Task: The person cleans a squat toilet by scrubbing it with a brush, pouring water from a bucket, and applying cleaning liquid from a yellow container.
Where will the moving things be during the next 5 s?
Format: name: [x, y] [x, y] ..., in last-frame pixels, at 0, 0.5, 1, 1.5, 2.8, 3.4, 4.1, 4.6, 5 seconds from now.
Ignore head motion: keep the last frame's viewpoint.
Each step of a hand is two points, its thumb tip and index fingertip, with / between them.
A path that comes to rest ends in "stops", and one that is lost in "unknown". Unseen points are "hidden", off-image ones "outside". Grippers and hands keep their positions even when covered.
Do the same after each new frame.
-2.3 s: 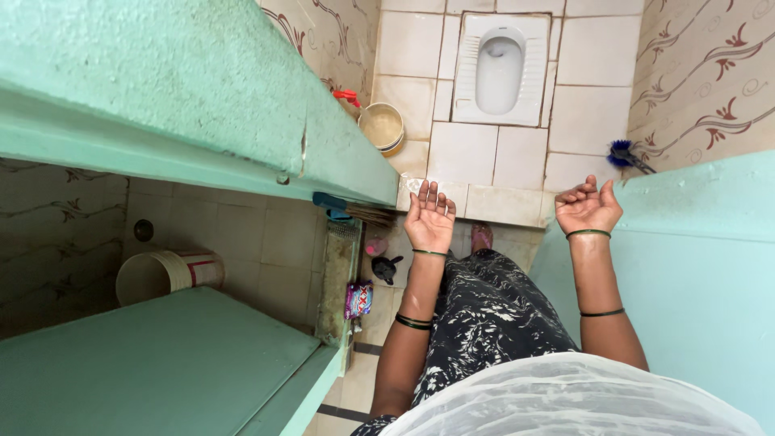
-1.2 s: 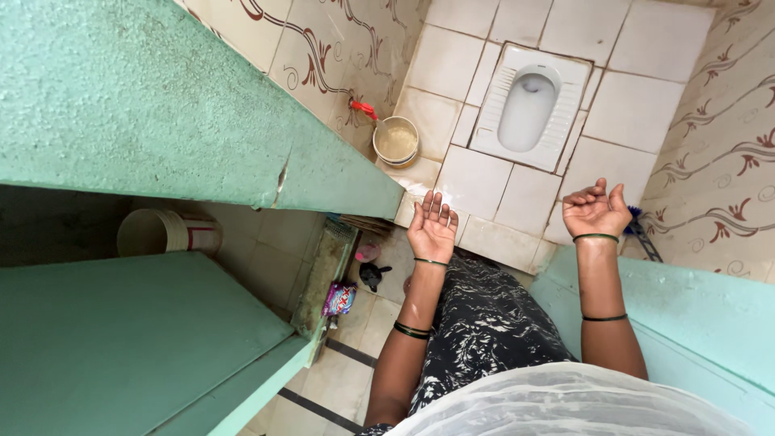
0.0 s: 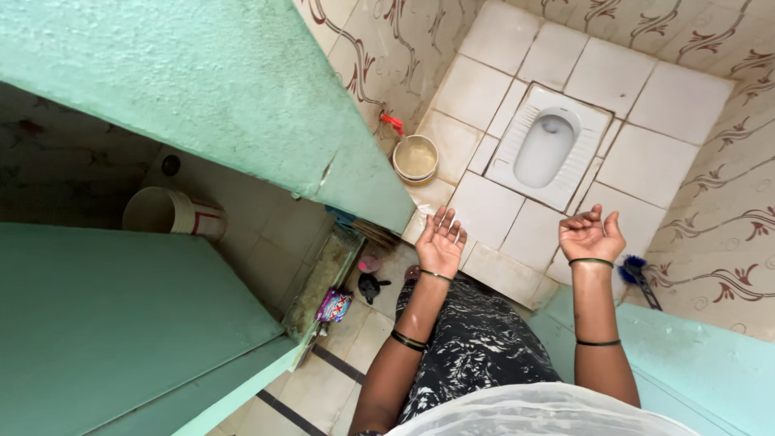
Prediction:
left hand: [427, 216]/[442, 210] [424, 205]/[442, 200] [418, 203]/[436, 198] [427, 192]/[444, 186] [454, 207]/[483, 203] [450, 209]/[473, 203] [453, 190]/[483, 175] [472, 208]/[498, 195] [470, 210]/[496, 195]
right hand: [617, 209]/[598, 209] [592, 208]/[583, 213] [554, 213]/[553, 212] [588, 244]/[576, 236] [624, 260]/[593, 248] [625, 263]/[598, 250] [680, 265]/[642, 249] [651, 239]/[614, 224] [655, 235]/[623, 224]

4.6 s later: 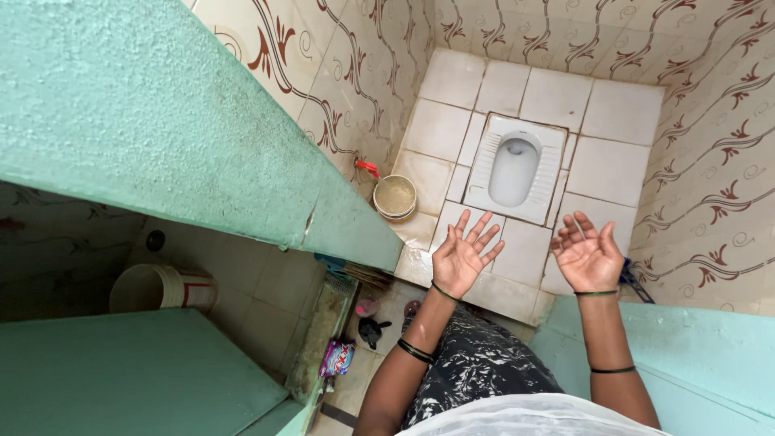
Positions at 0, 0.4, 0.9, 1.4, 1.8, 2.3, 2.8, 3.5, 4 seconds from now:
left hand: [449, 225]/[469, 209] [447, 227]/[467, 209] [432, 238]/[454, 216] [430, 240]/[453, 219] [436, 238]/[459, 219] [440, 236]/[463, 219] [438, 237]/[461, 222] [425, 241]/[446, 226] [399, 237]/[415, 221]
right hand: [613, 223]/[578, 217] [616, 219]/[587, 215] [597, 213]/[575, 213] [563, 213]/[546, 216] [567, 207]/[551, 211] [590, 213]/[574, 216] [589, 212]/[573, 216] [578, 208]/[563, 211] [631, 174]/[598, 172]

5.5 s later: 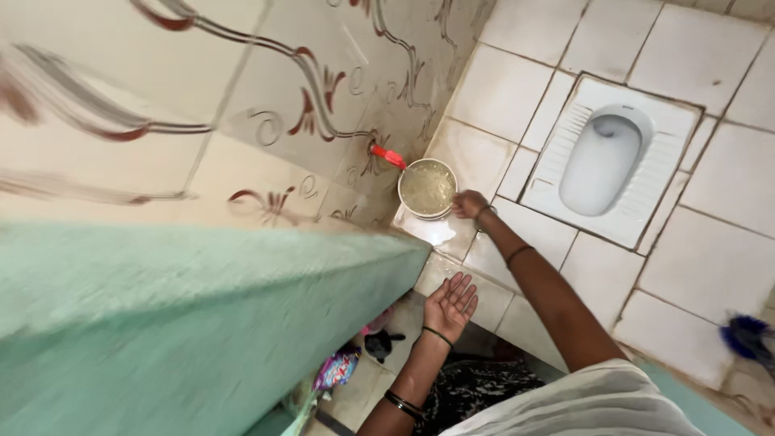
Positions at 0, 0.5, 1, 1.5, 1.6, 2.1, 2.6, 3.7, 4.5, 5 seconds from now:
yellow and white plastic bucket: [427, 189] [427, 189] [425, 198] [458, 228] [486, 247] [617, 340] [593, 248] [692, 132] [624, 383] outside
left hand: [444, 277]/[459, 272] [440, 265]/[452, 260] [434, 275]/[445, 270] [433, 288]/[448, 285] [436, 290]/[451, 286] [467, 303]/[483, 300] [465, 314]/[485, 306] [448, 316]/[468, 305] [471, 309]/[493, 302] [474, 320]/[495, 312]
right hand: [446, 190]/[455, 198] [407, 169]/[402, 172] [434, 231]/[432, 226] [467, 247]/[471, 249] [486, 259]/[489, 261] [598, 310]/[592, 307] [569, 267]/[571, 258] [637, 137]/[643, 141] [650, 303]/[640, 302] outside

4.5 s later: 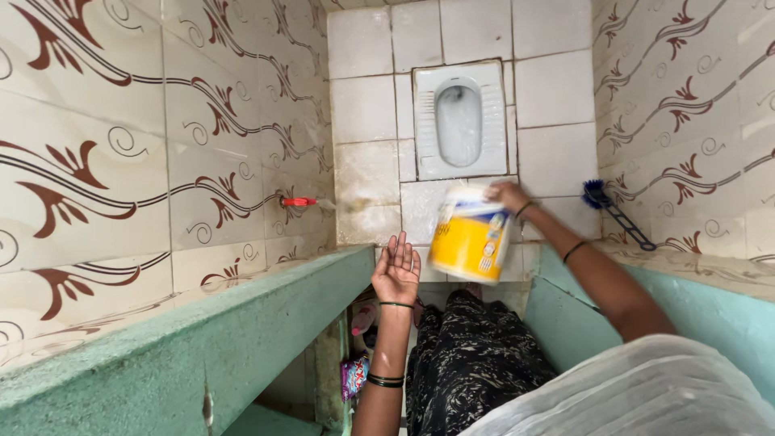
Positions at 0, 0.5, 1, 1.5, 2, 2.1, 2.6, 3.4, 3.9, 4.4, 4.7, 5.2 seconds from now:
yellow and white plastic bucket: [472, 234] [570, 117] [488, 238] [449, 241] [394, 245] [390, 240] [336, 203] [329, 235] stops
left hand: [383, 250]/[394, 238] [388, 255]/[399, 243] [379, 263]/[388, 252] [360, 291]/[369, 278] [366, 306]/[373, 293] [370, 299]/[376, 286] [383, 280]/[390, 269] [378, 292]/[386, 277] [346, 344]/[352, 326] [320, 363]/[327, 344] [317, 368]/[326, 348] [318, 369]/[326, 349]
right hand: [489, 181]/[487, 184] [632, 61]/[638, 68] [489, 204]/[499, 202] [451, 241]/[451, 230] [428, 241]/[428, 238] [423, 235]/[424, 233] [366, 213]/[362, 202] [508, 257]/[514, 264] [520, 270]/[519, 271] [526, 332]/[526, 333] [506, 325]/[506, 326] [486, 323]/[483, 324]

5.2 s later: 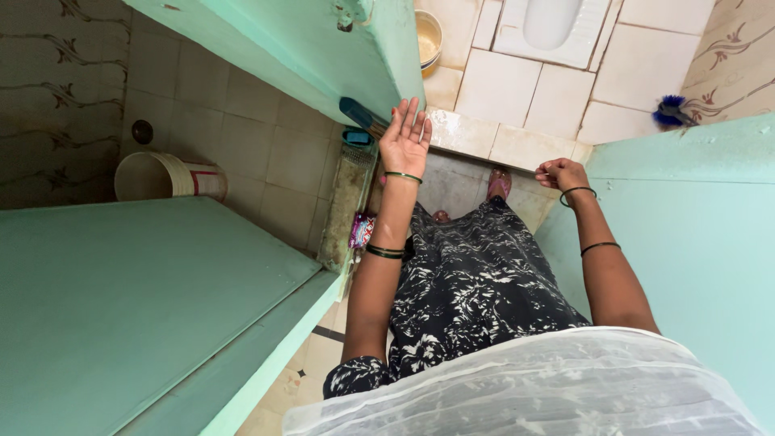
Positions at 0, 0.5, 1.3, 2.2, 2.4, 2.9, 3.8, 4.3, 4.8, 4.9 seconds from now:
left hand: [394, 113]/[405, 101] [392, 117]/[401, 108] [394, 122]/[404, 113] [397, 130]/[405, 121] [398, 132]/[406, 123] [405, 136]/[414, 128] [451, 189]/[454, 177] [458, 269]/[468, 263] [461, 218]/[466, 207] [458, 186]/[459, 178]
right hand: [547, 161]/[541, 165] [551, 159]/[545, 160] [552, 155]/[548, 168] [542, 172]/[541, 171] [539, 171]/[537, 174] [534, 180]/[524, 189] [507, 248]/[519, 238] [483, 243]/[481, 244] [491, 255]/[484, 253] [491, 243]/[483, 241]

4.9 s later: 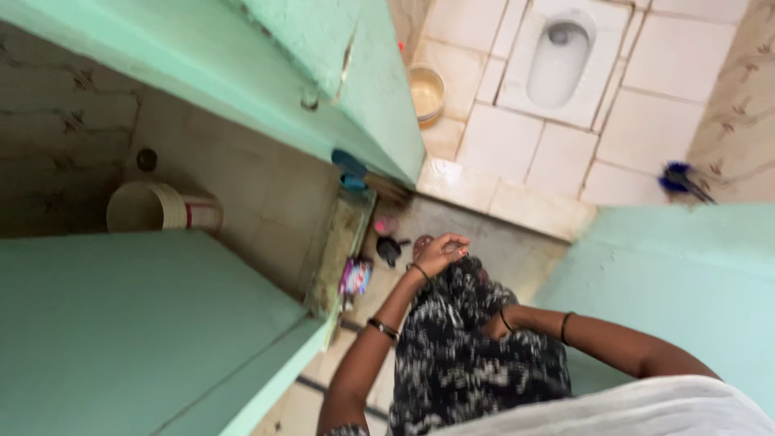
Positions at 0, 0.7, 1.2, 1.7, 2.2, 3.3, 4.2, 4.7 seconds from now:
yellow and white plastic bucket: [425, 94] [425, 94] [455, 89] [502, 127] [484, 203] [518, 247] [552, 239] [573, 179]
left hand: [466, 252]/[468, 243] [459, 162]/[467, 161] [458, 164]/[469, 160] [434, 191]/[445, 187] [381, 204]/[392, 199] [398, 206]/[412, 203] [470, 149]/[486, 150] [505, 87]/[522, 89]
right hand: [501, 316]/[492, 311] [445, 131]/[447, 113] [451, 115]/[453, 118] [503, 133]/[506, 133] [482, 201]/[485, 198] [512, 240]/[517, 236] [565, 229]/[570, 230] [617, 161]/[619, 173]

